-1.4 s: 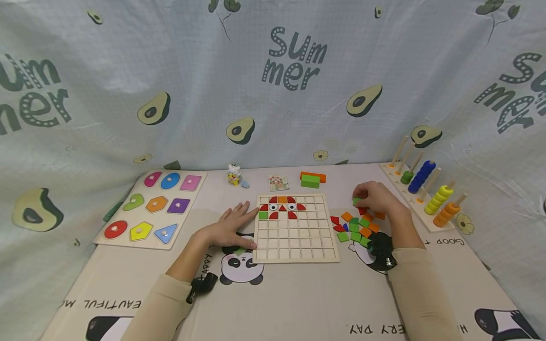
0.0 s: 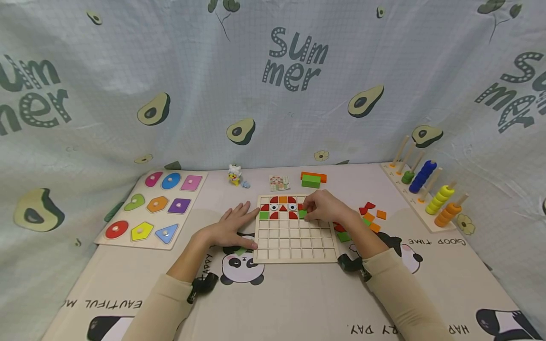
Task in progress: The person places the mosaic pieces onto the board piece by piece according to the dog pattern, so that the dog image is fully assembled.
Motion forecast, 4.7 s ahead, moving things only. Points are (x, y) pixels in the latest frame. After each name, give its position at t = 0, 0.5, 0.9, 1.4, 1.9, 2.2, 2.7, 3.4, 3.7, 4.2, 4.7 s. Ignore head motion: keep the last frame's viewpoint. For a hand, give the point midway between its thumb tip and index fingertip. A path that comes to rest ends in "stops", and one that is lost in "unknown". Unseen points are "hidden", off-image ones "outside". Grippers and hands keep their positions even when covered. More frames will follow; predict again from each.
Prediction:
red quarter-circle tile: (335, 220) (335, 220) (335, 220) (335, 211) (324, 199) (291, 201) (263, 223) stops
right hand: (300, 216) (320, 212) (331, 220) (331, 213) (320, 202) (291, 204) (259, 223) (259, 225) (260, 225) (259, 225) (292, 208)

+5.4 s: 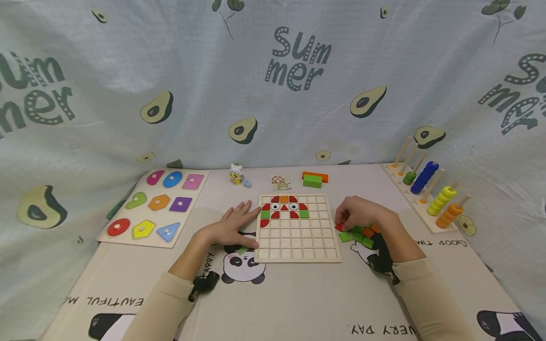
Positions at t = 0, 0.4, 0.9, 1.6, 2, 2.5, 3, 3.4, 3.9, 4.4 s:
red quarter-circle tile: (340, 227) (340, 223) (321, 212) (276, 222) stops
orange square tile: (349, 216) (349, 216) (349, 216) (349, 216) (349, 216) (349, 216) (349, 216) (349, 216) (350, 213) (309, 207)
right hand: (337, 228) (336, 223) (315, 212) (269, 221) (269, 225) (272, 224) (325, 203) (343, 213) (343, 214) (306, 206)

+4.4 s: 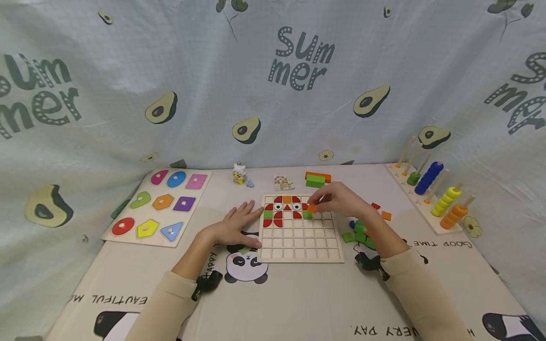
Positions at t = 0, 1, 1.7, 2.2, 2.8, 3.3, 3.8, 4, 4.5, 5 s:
orange square tile: (312, 207) (287, 223) stops
red quarter-circle tile: (367, 211) (367, 211) (367, 211) (367, 211) (365, 210) (339, 203) (299, 219) (296, 222) stops
right hand: (309, 206) (281, 224) (313, 205) (358, 205) (359, 212) (334, 203) (296, 217) (292, 219) (292, 223) (307, 211)

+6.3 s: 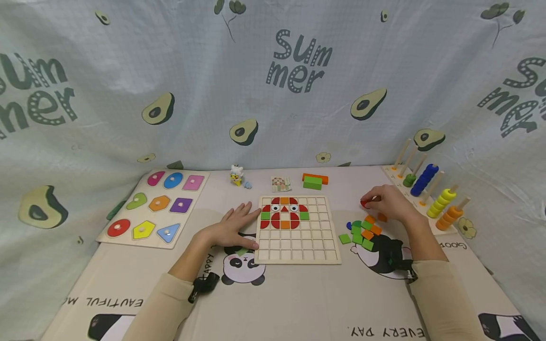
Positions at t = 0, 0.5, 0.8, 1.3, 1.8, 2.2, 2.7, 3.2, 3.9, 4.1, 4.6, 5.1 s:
red quarter-circle tile: (365, 203) (318, 211) (305, 223) stops
green square tile: (345, 239) (345, 239) (345, 239) (345, 239) (345, 239) (345, 239) (345, 239) (343, 237) (336, 221) (323, 216) (285, 230) (284, 233)
right hand: (359, 203) (314, 210) (300, 221) (301, 224) (300, 226) (301, 227) (312, 225) (338, 241) (330, 222) (315, 217) (279, 230) (278, 233)

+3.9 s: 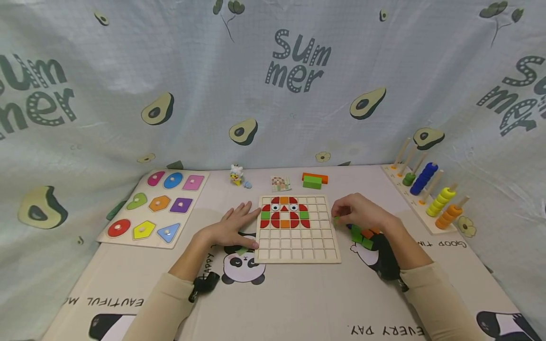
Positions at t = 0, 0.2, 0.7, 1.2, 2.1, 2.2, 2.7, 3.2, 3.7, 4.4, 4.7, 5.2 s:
green square tile: (336, 221) (323, 216) (284, 230) stops
orange square tile: (370, 219) (370, 219) (370, 219) (370, 219) (370, 219) (370, 219) (368, 218) (364, 214) (320, 208) (295, 231) stops
right hand: (330, 222) (315, 217) (279, 229) (278, 233) (341, 206) (351, 209) (365, 218) (360, 211) (317, 210) (293, 234) (293, 235) (322, 203)

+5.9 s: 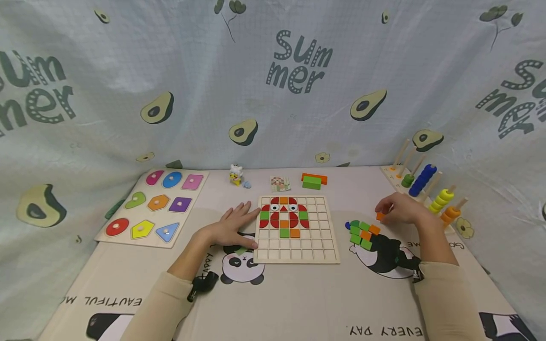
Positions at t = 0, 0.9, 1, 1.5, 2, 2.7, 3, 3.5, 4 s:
orange square tile: (381, 216) (320, 217) (314, 219) (305, 233) stops
dark green tile: (355, 224) (355, 224) (355, 224) (355, 224) (355, 224) (355, 224) (354, 223) (355, 222) (338, 213)
right hand: (373, 216) (315, 215) (309, 219) (299, 231) (299, 233) (347, 220) (350, 224) (351, 223) (333, 214)

